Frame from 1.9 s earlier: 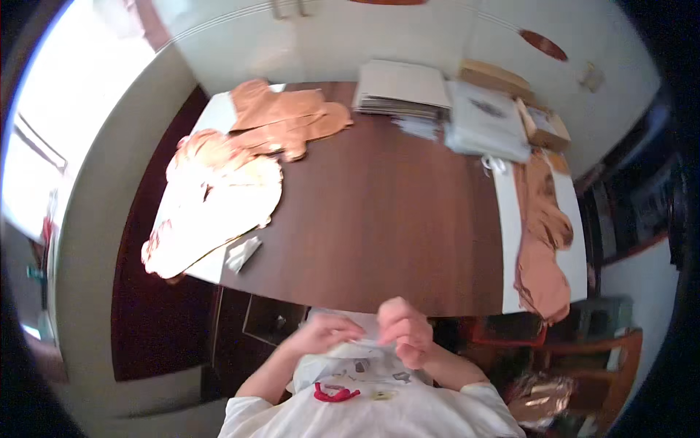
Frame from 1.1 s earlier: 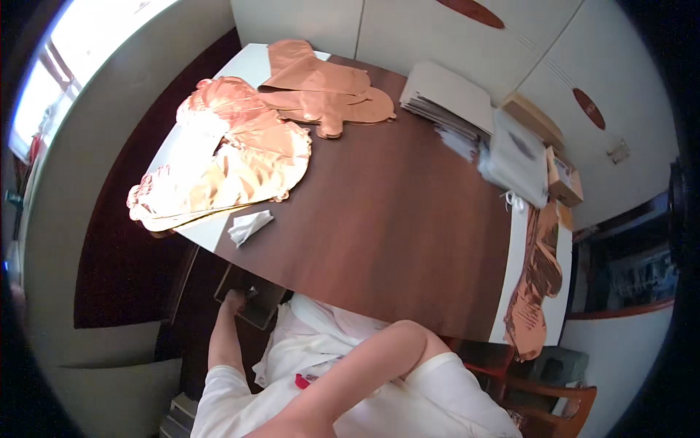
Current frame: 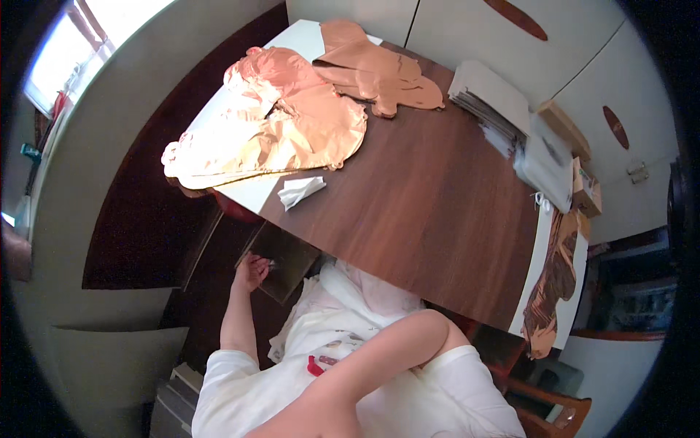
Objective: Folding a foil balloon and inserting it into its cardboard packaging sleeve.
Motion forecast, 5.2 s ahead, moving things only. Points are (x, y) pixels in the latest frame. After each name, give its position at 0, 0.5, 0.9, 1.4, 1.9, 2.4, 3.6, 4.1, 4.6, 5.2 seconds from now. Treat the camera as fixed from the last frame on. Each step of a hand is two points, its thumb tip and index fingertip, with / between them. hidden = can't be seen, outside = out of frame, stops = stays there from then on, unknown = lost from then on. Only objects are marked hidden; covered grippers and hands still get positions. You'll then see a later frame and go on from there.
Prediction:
rose-gold foil letter A balloon: (279, 123) (279, 123) (273, 114) (272, 116) (228, 90) outside (443, 234) (481, 225) stops
left hand: (256, 258)/(263, 263) (230, 202)/(228, 199) (305, 170)/(307, 156) (299, 149)/(297, 143) (157, 75)/(159, 77) (262, 7)/(259, 4) (417, 209)/(426, 172) (447, 215)/(465, 179) (504, 298)/(528, 286) (506, 300)/(526, 293)
right hand: outside (340, 152)/(329, 144) (349, 156)/(341, 150) (339, 159)/(344, 127) (332, 169)/(329, 153) (341, 170)/(347, 134) (463, 225)/(470, 194) (508, 322)/(529, 300) (521, 320)/(523, 317) (531, 317)/(531, 319)

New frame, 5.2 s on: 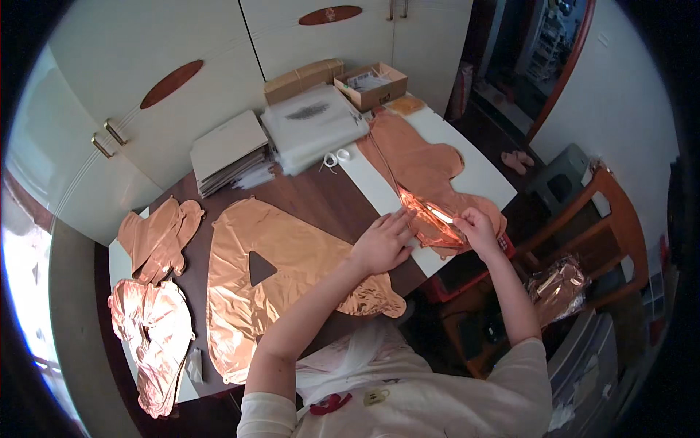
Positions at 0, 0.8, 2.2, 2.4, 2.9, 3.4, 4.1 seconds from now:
rose-gold foil letter B balloon: (429, 181) (505, 120) (279, 250) (286, 262) (284, 272) stops
left hand: (407, 249)/(415, 224) (422, 242)/(423, 226) (239, 243)/(217, 222) (238, 246)/(214, 227) (267, 282)/(247, 256) (268, 286)/(248, 259) (165, 279)/(160, 271)
right hand: (453, 220)/(455, 221) (546, 132)/(542, 131) (307, 342)/(308, 340) (307, 350)/(305, 343) (341, 274)/(334, 254) (338, 277)/(331, 256) (254, 261)/(244, 249)

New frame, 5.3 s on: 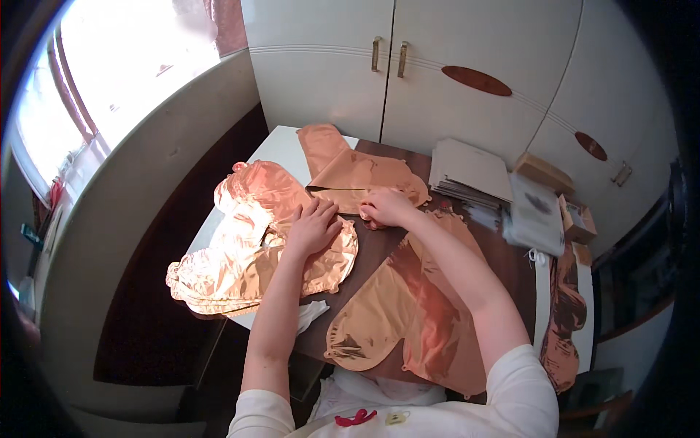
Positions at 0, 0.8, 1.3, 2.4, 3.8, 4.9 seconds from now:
rose-gold foil letter Y balloon: (359, 175) (353, 166) (328, 157) (360, 183) (359, 179) (370, 83)
left hand: (340, 225)/(335, 205) (344, 226)/(340, 208) (344, 231)/(341, 213) (321, 212)/(321, 205) (334, 219)/(335, 202) (341, 223)/(340, 208)
right hand: (362, 208)/(365, 207) (327, 186)/(332, 187) (304, 185)/(297, 164) (346, 210)/(341, 203) (347, 204)/(351, 200) (404, 72)/(402, 68)

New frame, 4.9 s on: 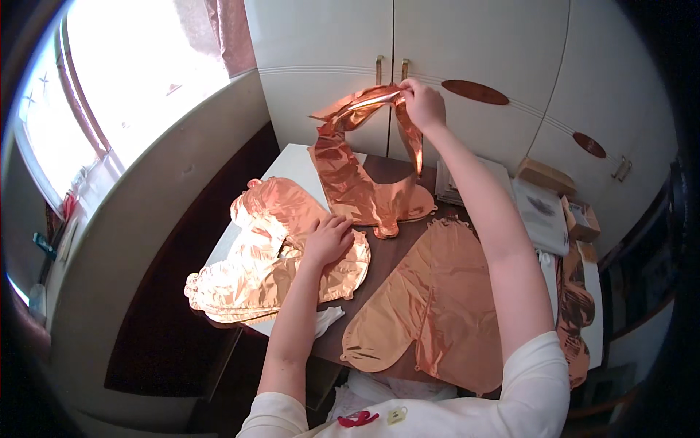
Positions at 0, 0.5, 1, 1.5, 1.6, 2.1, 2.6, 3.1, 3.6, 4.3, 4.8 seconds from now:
rose-gold foil letter Y balloon: (372, 101) (428, 61) (499, 158) (555, 202) (559, 204) (554, 214) (556, 215) (556, 221) (553, 227) (546, 229) (530, 261)
left hand: (350, 235)/(348, 220) (348, 236)/(347, 220) (353, 224)/(344, 191) (450, 242)/(452, 209) (458, 259)/(461, 227) (459, 249)/(456, 243) (459, 256)/(458, 244) (459, 249)/(462, 240) (452, 242)/(448, 241) (447, 242)/(444, 237) (463, 212)/(473, 203)
right hand: (402, 90)/(401, 86) (449, 41)/(445, 40) (520, 144)/(517, 139) (584, 164)/(578, 155) (588, 166)/(582, 157) (597, 184)/(595, 180) (596, 190)/(593, 186) (598, 195)/(595, 190) (597, 202)/(592, 193) (592, 205)/(587, 197) (572, 304)/(574, 294)

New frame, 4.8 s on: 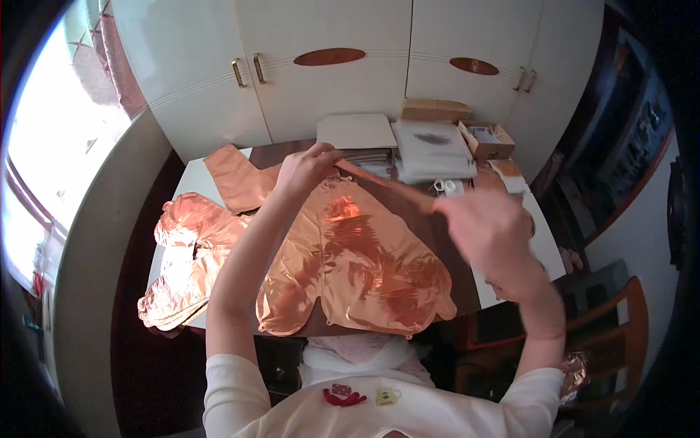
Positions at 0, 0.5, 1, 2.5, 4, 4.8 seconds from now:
rose-gold foil letter Y balloon: (399, 189) (364, 251) (358, 253) (360, 263) stops
left hand: (330, 167)/(337, 156) (316, 213)/(326, 200) (314, 219)/(323, 207) (344, 258)/(344, 224) (345, 264)/(347, 224) unknown
right hand: (450, 217)/(445, 206) (352, 314)/(351, 306) (343, 324)/(343, 317) (376, 213)/(375, 214) (386, 237)/(401, 227) (385, 266)/(399, 224)

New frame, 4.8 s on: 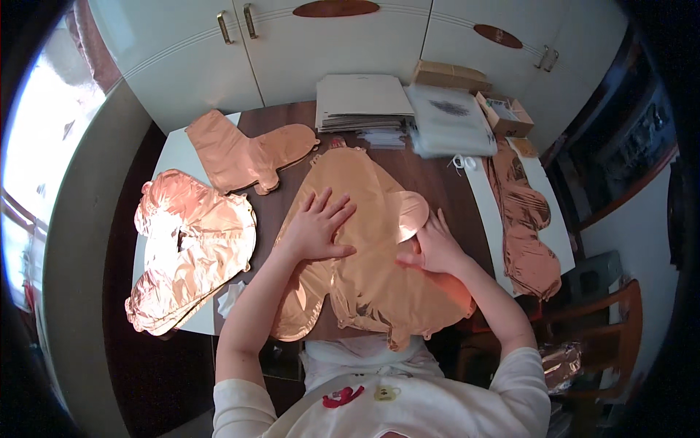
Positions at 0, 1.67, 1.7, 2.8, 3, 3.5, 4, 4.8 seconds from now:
right hand: (397, 251)/(412, 204) (390, 243)/(378, 186) (390, 244)/(379, 186) unknown

